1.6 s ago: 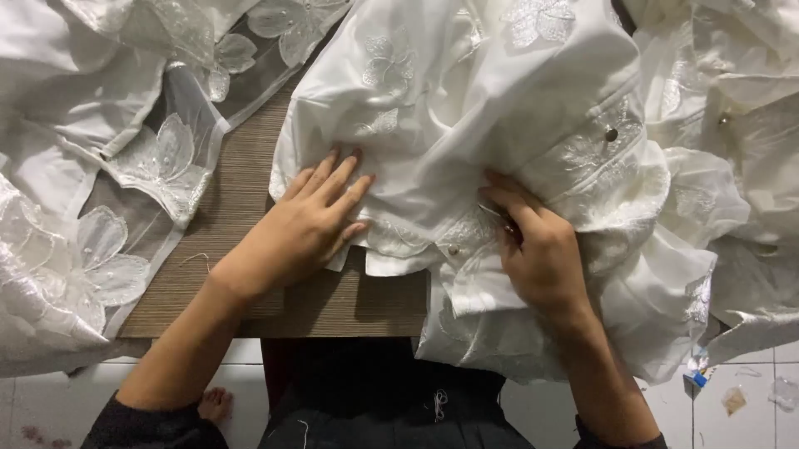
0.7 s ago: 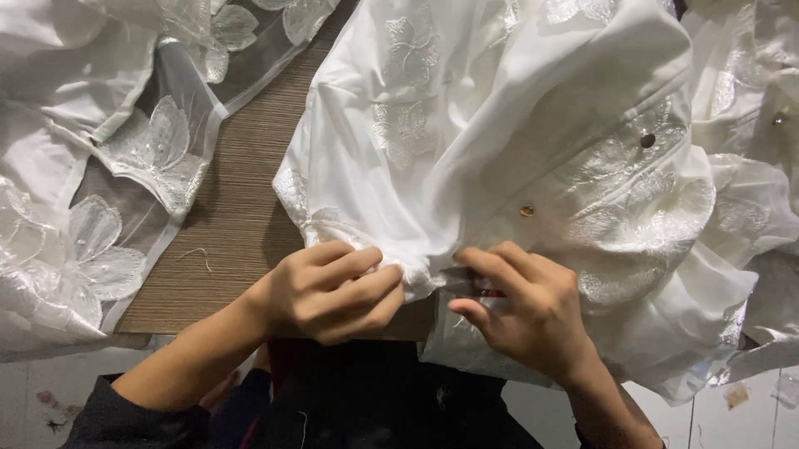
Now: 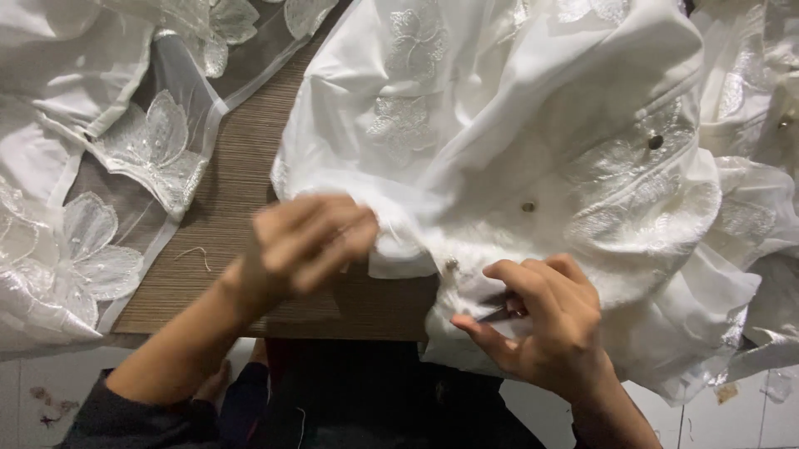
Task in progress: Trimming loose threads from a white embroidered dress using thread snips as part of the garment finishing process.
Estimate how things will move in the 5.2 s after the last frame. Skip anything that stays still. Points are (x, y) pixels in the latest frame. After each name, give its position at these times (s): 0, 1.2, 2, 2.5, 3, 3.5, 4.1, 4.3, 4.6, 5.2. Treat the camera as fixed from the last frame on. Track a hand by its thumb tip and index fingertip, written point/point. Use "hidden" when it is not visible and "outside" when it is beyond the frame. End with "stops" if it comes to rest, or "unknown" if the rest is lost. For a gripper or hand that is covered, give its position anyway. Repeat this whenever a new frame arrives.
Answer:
white embroidered dress with metal buttons: (534, 162) (543, 153) (526, 150) (526, 151) (531, 152) (533, 151) (526, 153) (524, 154) stops
metal thread snips: (497, 307) (407, 387) (523, 265) (484, 254) (474, 239) (475, 235) (482, 237) (466, 230) (461, 227) (437, 218)
left hand: (375, 220)/(370, 231) (432, 241)/(431, 240) (457, 224)/(452, 218) (459, 223)/(448, 218) (461, 219)/(448, 226) (452, 215)/(445, 219) (437, 192)/(434, 200) (440, 199)/(435, 204) (442, 198)/(434, 195) (436, 196)/(429, 195)
right hand: (450, 320)/(489, 279) (406, 338)/(383, 326) (507, 281)/(502, 259) (482, 278)/(492, 232) (486, 248)/(490, 236) (476, 252)/(494, 223) (479, 261)/(491, 225) (474, 249)/(479, 225) (477, 242)/(474, 225) (443, 236)/(443, 215)

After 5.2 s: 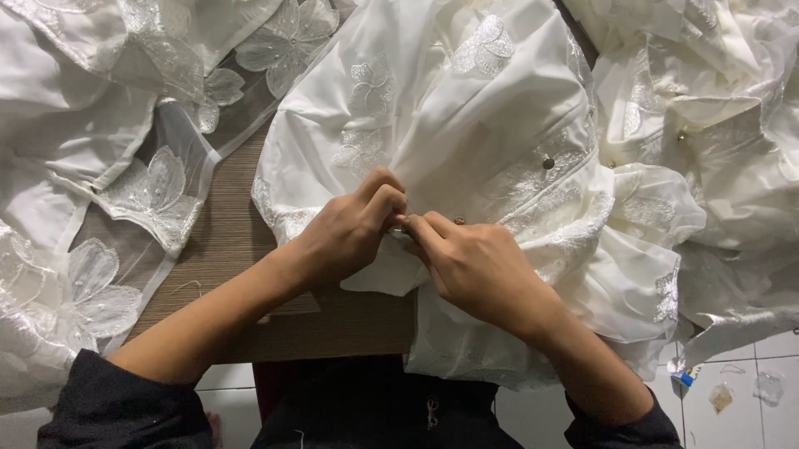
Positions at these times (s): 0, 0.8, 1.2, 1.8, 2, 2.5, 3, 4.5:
metal thread snips: (404, 231) (428, 220) (417, 235) (404, 240) (403, 241) (413, 231) (422, 244) (390, 253)
left hand: (402, 213)/(396, 213) (391, 264)/(382, 228) (385, 227)/(386, 231) (386, 226)/(389, 227) (384, 224)/(387, 227) (366, 262)/(353, 274) (373, 253)/(382, 216) (380, 249)/(366, 248)
right hand: (410, 245)/(410, 229) (427, 236)/(433, 219) (424, 250)/(426, 229) (410, 253)/(412, 240) (410, 250)/(413, 237) (422, 244)/(421, 234) (424, 257)/(420, 238) (400, 262)/(397, 246)

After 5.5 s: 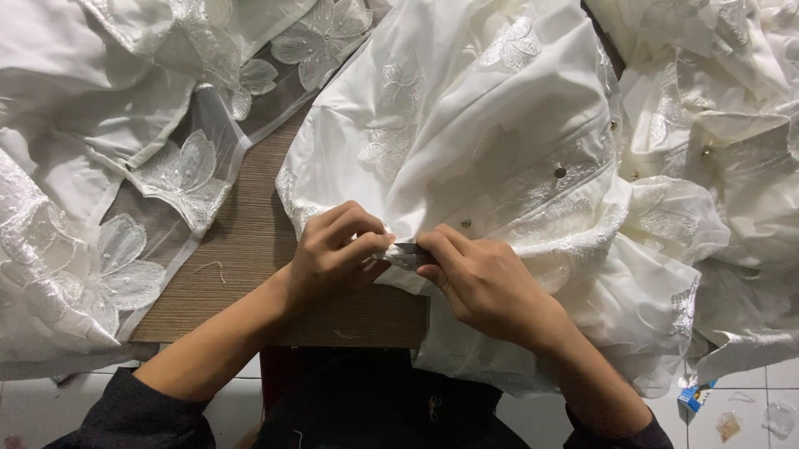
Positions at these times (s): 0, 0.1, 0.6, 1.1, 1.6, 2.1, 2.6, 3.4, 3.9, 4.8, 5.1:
metal thread snips: (409, 254) (409, 254) (457, 261) (444, 342) (431, 345) (435, 349) (453, 291) (440, 280) (438, 285) (429, 293) (426, 298)
left hand: (398, 241)/(382, 251) (397, 238)/(384, 252) (382, 230)/(388, 220) (402, 261)/(395, 264) (401, 277)/(413, 284) (406, 280)/(414, 288) (402, 276)/(407, 279) (397, 308)/(384, 297) (425, 308)/(422, 300) (421, 314)/(401, 317) (421, 314)/(400, 318)
right hand: (420, 265)/(418, 253) (420, 266)/(418, 257) (441, 256)/(443, 249) (461, 292)/(441, 308) (440, 304)/(427, 311) (439, 310)/(429, 317) (455, 310)/(469, 290) (439, 293)/(468, 291) (439, 300)/(460, 286) (432, 307)/(458, 292) (429, 303)/(461, 299)

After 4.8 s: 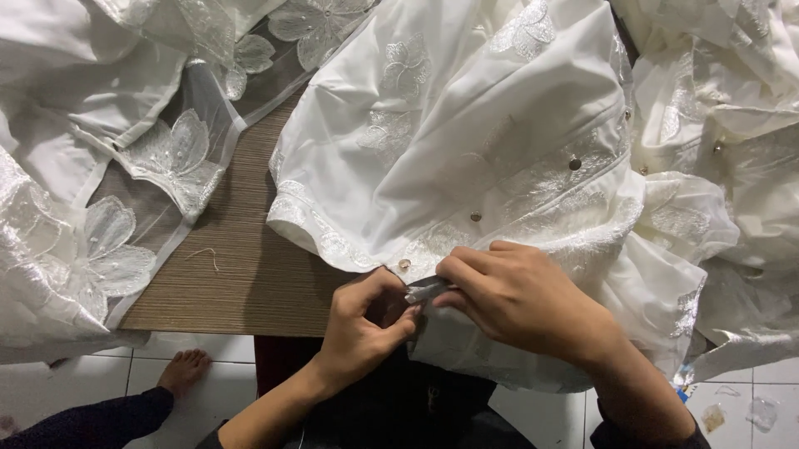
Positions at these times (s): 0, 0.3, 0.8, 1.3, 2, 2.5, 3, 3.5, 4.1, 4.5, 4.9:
metal thread snips: (431, 289) (427, 294) (428, 293) (437, 290) (418, 259) (403, 265) (397, 264) (395, 267) (411, 350) (485, 294) (553, 253)
left hand: (421, 309)/(401, 313) (421, 309)/(399, 313) (417, 312)/(407, 309) (372, 301)/(365, 304) (377, 258)/(367, 259) (373, 263)/(372, 256) (373, 262)/(379, 256) (374, 261)/(376, 256) (350, 296)/(348, 252) (371, 273)/(376, 268) (462, 277)/(485, 234)
right hand: (433, 303)/(460, 289) (430, 299)/(463, 296) (430, 302)/(463, 298) (429, 312)/(445, 276) (419, 270)/(435, 256) (410, 271)/(428, 268) (407, 267)/(421, 270) (405, 270)/(420, 269) (439, 329)/(402, 294) (494, 290)/(469, 272) (511, 233)/(493, 235)

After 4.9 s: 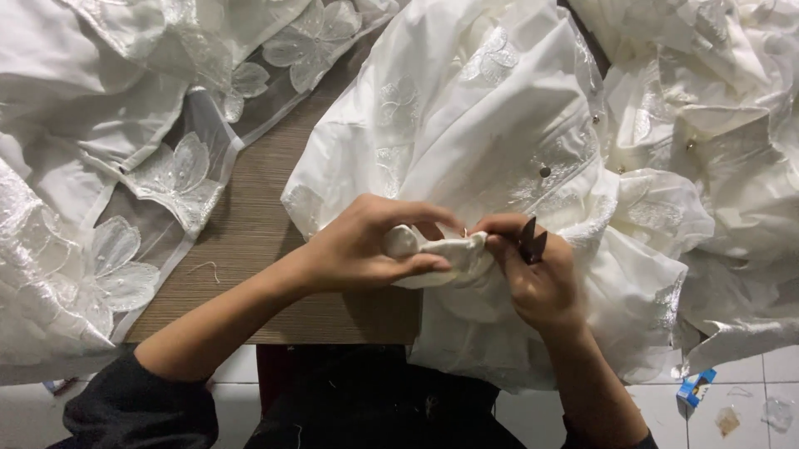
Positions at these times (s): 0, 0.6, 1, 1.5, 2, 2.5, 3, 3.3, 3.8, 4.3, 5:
metal thread snips: (533, 243) (512, 237) (485, 251) (477, 243) (486, 246) (473, 242) (469, 237) stops
left hand: (446, 267)/(465, 226) (462, 252)/(467, 244) (450, 249)/(454, 232) (445, 246)/(454, 232) (441, 243)/(450, 228) (441, 248)/(452, 230) (443, 250)/(455, 239) (443, 247)/(450, 240) (445, 245)/(453, 234) stops
right hand: (493, 227)/(476, 230) (479, 246)/(495, 205) (486, 264)/(488, 259) (479, 253)/(479, 253) (483, 259)/(482, 254) (483, 249)/(470, 259) (468, 250)/(470, 245) (463, 253)/(469, 242) stops

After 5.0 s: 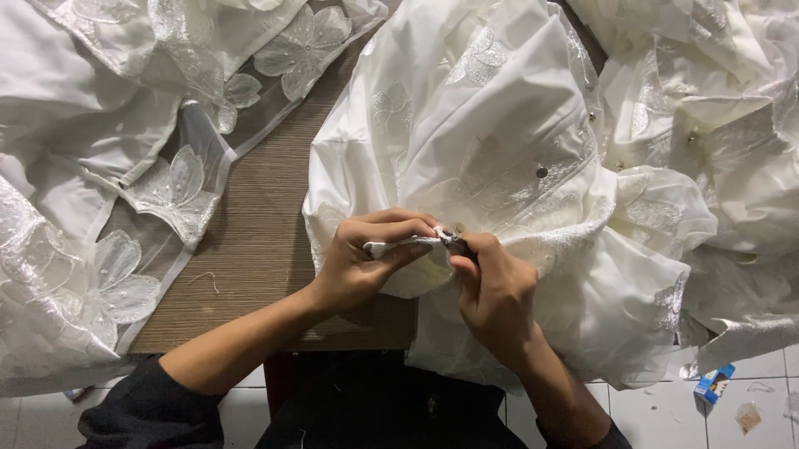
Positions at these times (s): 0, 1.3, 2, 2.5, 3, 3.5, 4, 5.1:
white embroidered dress with metal buttons: (473, 178) (473, 178) (473, 177) (475, 181) (470, 182) (459, 185) (462, 185) (454, 185)
metal thread snips: (458, 246) (464, 246) (461, 246) (520, 262) (440, 307) (417, 263) (412, 258) (362, 250)
left hand: (434, 247)/(443, 236) (430, 248)/(442, 231) (430, 244)/(442, 231) (403, 216)/(424, 204) (363, 287)/(366, 267) (361, 259)/(362, 254) (356, 241)/(354, 240) (347, 232)/(340, 233)
right hand: (452, 262)/(457, 251) (458, 250)/(457, 254) (459, 250)/(456, 264) (470, 239)/(474, 232) (426, 276)/(432, 261) (423, 266)/(409, 226) (418, 273)/(402, 241) (373, 258)/(382, 253)

